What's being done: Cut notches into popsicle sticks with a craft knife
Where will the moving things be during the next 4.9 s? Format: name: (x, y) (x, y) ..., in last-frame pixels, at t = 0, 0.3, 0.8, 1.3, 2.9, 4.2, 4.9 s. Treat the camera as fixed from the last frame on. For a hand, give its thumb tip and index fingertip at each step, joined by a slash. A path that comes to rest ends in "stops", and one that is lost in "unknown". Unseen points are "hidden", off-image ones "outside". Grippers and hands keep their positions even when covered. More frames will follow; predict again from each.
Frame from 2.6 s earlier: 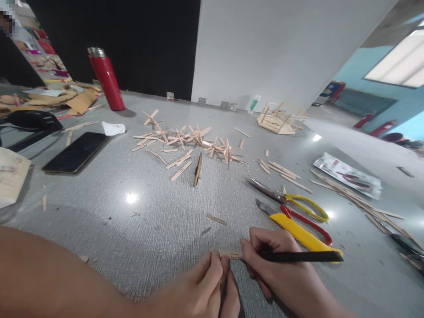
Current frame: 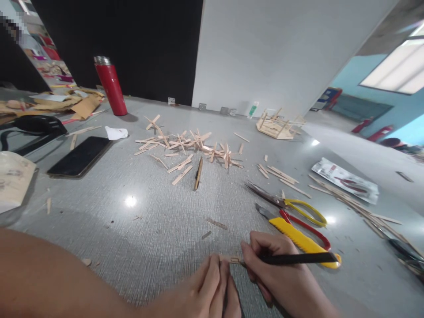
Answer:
black pen: (291, 259) (290, 257) (297, 245) (301, 247) (286, 246) (293, 252) (291, 253)
left hand: (222, 291)/(231, 276) (226, 298)/(231, 282) (234, 303)/(231, 285) (240, 313)/outside (114, 141)/(96, 134) unknown
right hand: (234, 247)/(258, 270) (235, 245)/(255, 269) (247, 229)/(261, 254) (252, 226)/(267, 247) (246, 228)/(245, 235) (251, 235)/(267, 254) (252, 235)/(267, 255)

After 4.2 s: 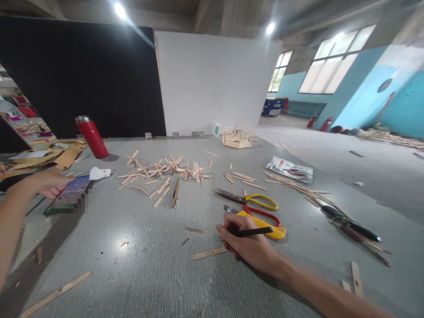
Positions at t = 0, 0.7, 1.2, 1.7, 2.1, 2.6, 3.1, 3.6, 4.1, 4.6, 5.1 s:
black pen: (249, 232) (248, 234) (254, 236) (265, 194) (268, 192) stops
marked popsicle stick: (210, 253) (210, 253) (210, 253) (210, 253) (210, 253) (212, 252) (210, 275) (210, 262) (217, 260) (213, 252) (210, 249)
yellow craft knife: (260, 224) (260, 224) (260, 224) (260, 224) (260, 224) (260, 224) (260, 224) (246, 215) (255, 223) (269, 211) (247, 237)
right hand: (216, 228)/(229, 239) (217, 228)/(229, 240) (222, 219)/(225, 222) (268, 193)/(271, 184) (267, 194)/(269, 185) (247, 203)/(245, 195) (247, 205)/(246, 196) (240, 217)/(244, 219) (241, 199)/(243, 203) (240, 203)/(232, 205) (214, 235)/(215, 239)

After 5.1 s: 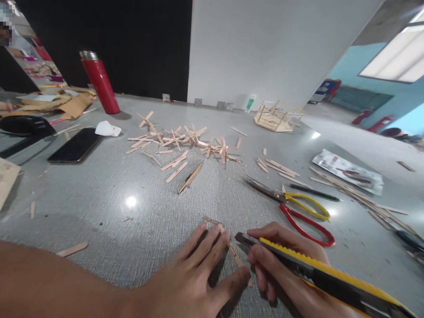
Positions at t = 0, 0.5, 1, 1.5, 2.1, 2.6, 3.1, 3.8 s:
yellow craft knife: (318, 274) (318, 263) (326, 261) (324, 262) (324, 264) (315, 280) (323, 283) (320, 272)
left hand: outside/(251, 266) (232, 315)/(248, 264) outside/(253, 267) outside/(257, 264) outside/(259, 269) outside/(250, 260) outside/(251, 259) outside/(250, 259)
right hand: (251, 247)/(245, 246) (243, 240)/(247, 245) (239, 237)/(252, 257) (236, 236)/(249, 255) (235, 236)/(247, 255) (235, 238)/(251, 261) (238, 239)/(255, 263) (238, 236)/(251, 257)

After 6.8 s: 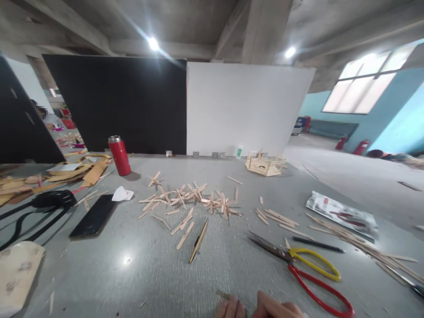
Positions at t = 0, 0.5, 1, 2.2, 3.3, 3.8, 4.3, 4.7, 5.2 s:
yellow craft knife: hidden hidden (299, 312) (297, 314) (301, 315) outside outside (302, 316) outside

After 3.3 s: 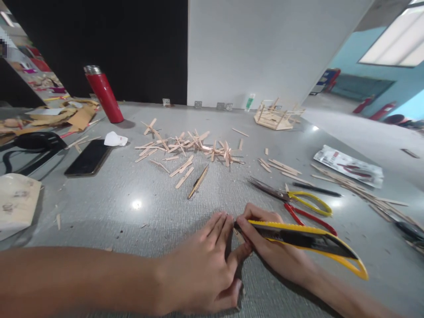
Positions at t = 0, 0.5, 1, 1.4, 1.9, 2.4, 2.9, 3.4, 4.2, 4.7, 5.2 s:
marked popsicle stick: (239, 235) (238, 235) (239, 238) (238, 236) (239, 238) (240, 233) (242, 229) (240, 225) stops
yellow craft knife: (301, 238) (302, 247) (302, 243) (303, 239) (306, 242) (319, 243) (318, 235) (321, 239) (306, 234) (305, 233) (302, 235)
left hand: (242, 285)/(247, 239) (242, 282)/(244, 235) (241, 281)/(245, 234) (240, 283)/(244, 237) (239, 282)/(244, 235) (239, 269)/(247, 241) (219, 276)/(254, 262) (212, 244)/(249, 234) (243, 269)/(256, 238) stops
right hand: (237, 217)/(248, 233) (235, 217)/(250, 237) (237, 219)/(252, 235) (236, 217)/(247, 235) (237, 221)/(252, 236) (251, 208)/(258, 223) (260, 200)/(262, 209) (254, 206)/(256, 215) (243, 211)/(252, 228) (242, 213)/(250, 229) (241, 212)/(256, 229)

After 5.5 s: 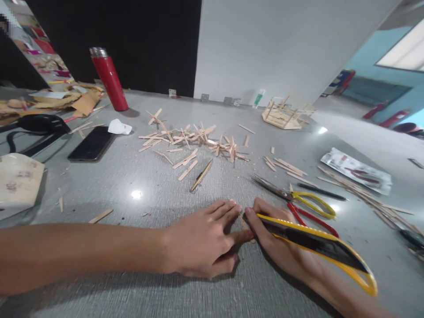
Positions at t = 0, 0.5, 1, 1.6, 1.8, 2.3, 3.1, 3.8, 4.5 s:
marked popsicle stick: (243, 223) (243, 223) (244, 222) (245, 222) (244, 223) (244, 223) (244, 223) (246, 228) (299, 213)
yellow craft knife: (309, 242) (311, 235) (308, 237) (316, 233) (311, 234) (308, 237) (311, 234) (330, 256) (288, 240)
left hand: (240, 262)/(255, 229) (240, 260)/(255, 229) (240, 261)/(255, 229) (237, 256)/(256, 228) (237, 256)/(256, 229) (238, 259)/(255, 228) (237, 259)/(254, 228) (232, 225)/(242, 221) unknown
right hand: (247, 209)/(261, 228) (247, 207)/(259, 225) (245, 209)/(259, 226) (249, 205)/(261, 226) (247, 207)/(257, 225) (244, 209)/(256, 226) (247, 210)/(260, 227) (255, 214)/(252, 222) (262, 212)/(253, 219)

